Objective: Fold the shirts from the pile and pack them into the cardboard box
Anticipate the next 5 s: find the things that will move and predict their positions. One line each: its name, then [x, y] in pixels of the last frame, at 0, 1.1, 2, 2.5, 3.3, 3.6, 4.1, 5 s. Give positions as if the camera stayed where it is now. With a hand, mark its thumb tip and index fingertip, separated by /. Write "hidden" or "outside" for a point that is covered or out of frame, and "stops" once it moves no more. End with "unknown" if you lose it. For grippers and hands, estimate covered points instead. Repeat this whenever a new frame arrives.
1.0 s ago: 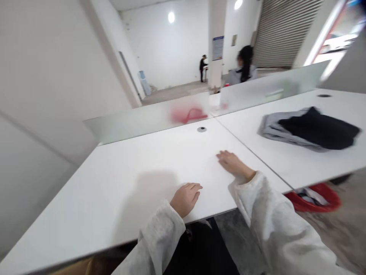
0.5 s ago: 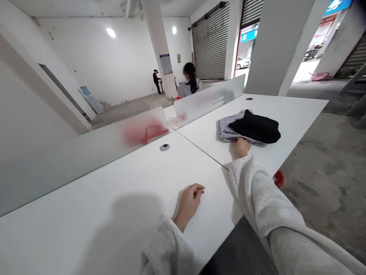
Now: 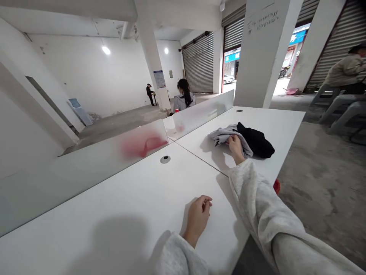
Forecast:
light gray button-up shirt: [229, 138] [115, 242] [119, 220] [127, 232] [124, 220] [98, 222] [101, 243] [116, 244]
left hand: [208, 202]/[213, 202] [55, 209]/[69, 192] unknown
right hand: [228, 135]/[227, 135] [139, 179]/[140, 181] [199, 139]/[201, 140] [199, 142]/[196, 138] [145, 168]/[145, 167] [139, 161]/[133, 158] [158, 158]/[147, 155] [135, 230]/[134, 222]

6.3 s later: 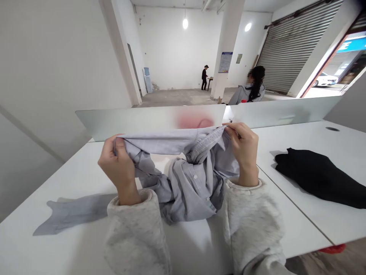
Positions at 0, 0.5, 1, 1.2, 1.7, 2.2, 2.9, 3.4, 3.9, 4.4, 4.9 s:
light gray button-up shirt: [183, 174] [187, 178] [189, 184] [189, 187] [189, 188] [186, 186] [200, 184] [199, 187] [183, 166] [187, 175] [192, 173]
left hand: [115, 139]/[122, 136] [126, 148]/[124, 143] [183, 163]/[181, 153] [183, 160]/[184, 147] [180, 152]/[182, 148] [180, 155]/[186, 156] [186, 166]/[187, 165] [177, 160]/[178, 161] [122, 139]/[123, 138] [154, 164]/[156, 164] [173, 177]/[169, 174]
right hand: [229, 127]/[223, 127] [248, 135]/[244, 131] [203, 157]/[201, 146] [189, 162]/[188, 155] [182, 152]/[179, 152] [177, 163]/[176, 162] [284, 149]/[284, 141] [224, 146]/[224, 146] [219, 144]/[221, 148] [216, 135]/[208, 134] [216, 143]/[204, 139]

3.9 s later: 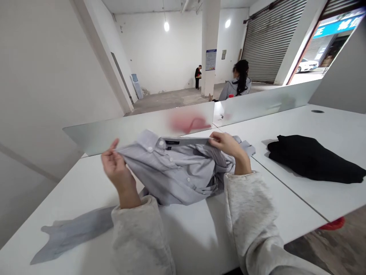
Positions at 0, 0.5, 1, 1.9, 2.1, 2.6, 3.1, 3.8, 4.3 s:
light gray button-up shirt: [177, 170] [183, 177] [188, 175] [186, 181] [185, 182] [184, 184] [183, 184] [183, 180] [182, 184]
left hand: [110, 152]/[112, 150] [148, 172]/[151, 171] [170, 181]/[166, 179] [170, 151]/[166, 164] [174, 157]/[175, 164] [173, 158]/[174, 159] [175, 153]/[175, 152] [166, 158]/[163, 168] [159, 156]/[166, 168]
right hand: [209, 142]/[213, 146] [204, 134]/[197, 135] [206, 143]/[193, 139] [192, 151]/[195, 151] [192, 150]/[194, 151] [189, 154]/[187, 152] [188, 155]/[188, 158] [196, 153]/[196, 157] [196, 153]/[196, 157]

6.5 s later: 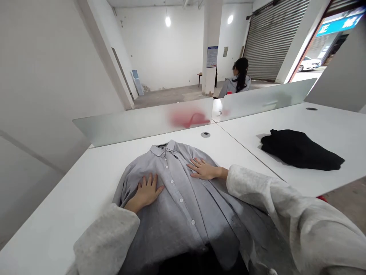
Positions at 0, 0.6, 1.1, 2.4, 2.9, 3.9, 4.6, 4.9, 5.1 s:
light gray button-up shirt: [178, 200] [173, 188] [172, 185] [172, 188] [173, 188] [179, 192] [181, 194] [181, 192] [174, 193]
right hand: [191, 176]/[187, 165] [179, 153]/[178, 146] [179, 149]/[179, 145] [213, 188]/[207, 183] [263, 158]/[258, 158] [254, 184]/[255, 166] [253, 184]/[255, 179] [251, 184]/[248, 183] [228, 248]/[213, 231]

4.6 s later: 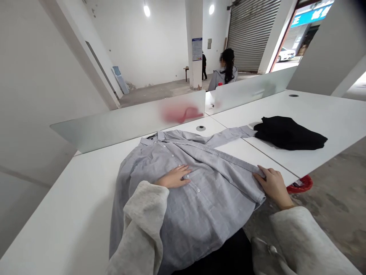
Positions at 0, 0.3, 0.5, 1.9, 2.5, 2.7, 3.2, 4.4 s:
light gray button-up shirt: [184, 191] [187, 190] [182, 193] [181, 190] [189, 180] [186, 178] [185, 179] [179, 191]
left hand: [191, 180]/[193, 172] [190, 171]/[192, 173] unknown
right hand: [255, 171]/[256, 167] [258, 172]/[253, 171] [251, 243]/[230, 226] [270, 195]/[258, 182] [262, 198]/[254, 181] [265, 197]/[253, 182] [265, 198]/[249, 188] [211, 175]/[196, 178]

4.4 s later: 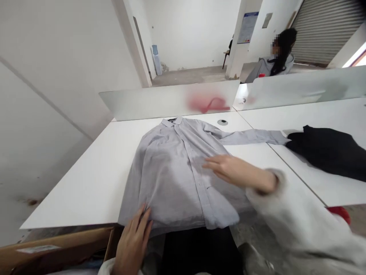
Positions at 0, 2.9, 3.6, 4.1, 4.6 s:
left hand: [150, 224]/[153, 207] [130, 222]/[137, 208] [122, 193]/[127, 188] [108, 171]/[107, 164] [109, 155]/[107, 155]
right hand: [216, 167]/[201, 165] [159, 144]/[159, 140] [161, 146]/[162, 140] [170, 168]/[163, 159] [201, 234]/[188, 207]

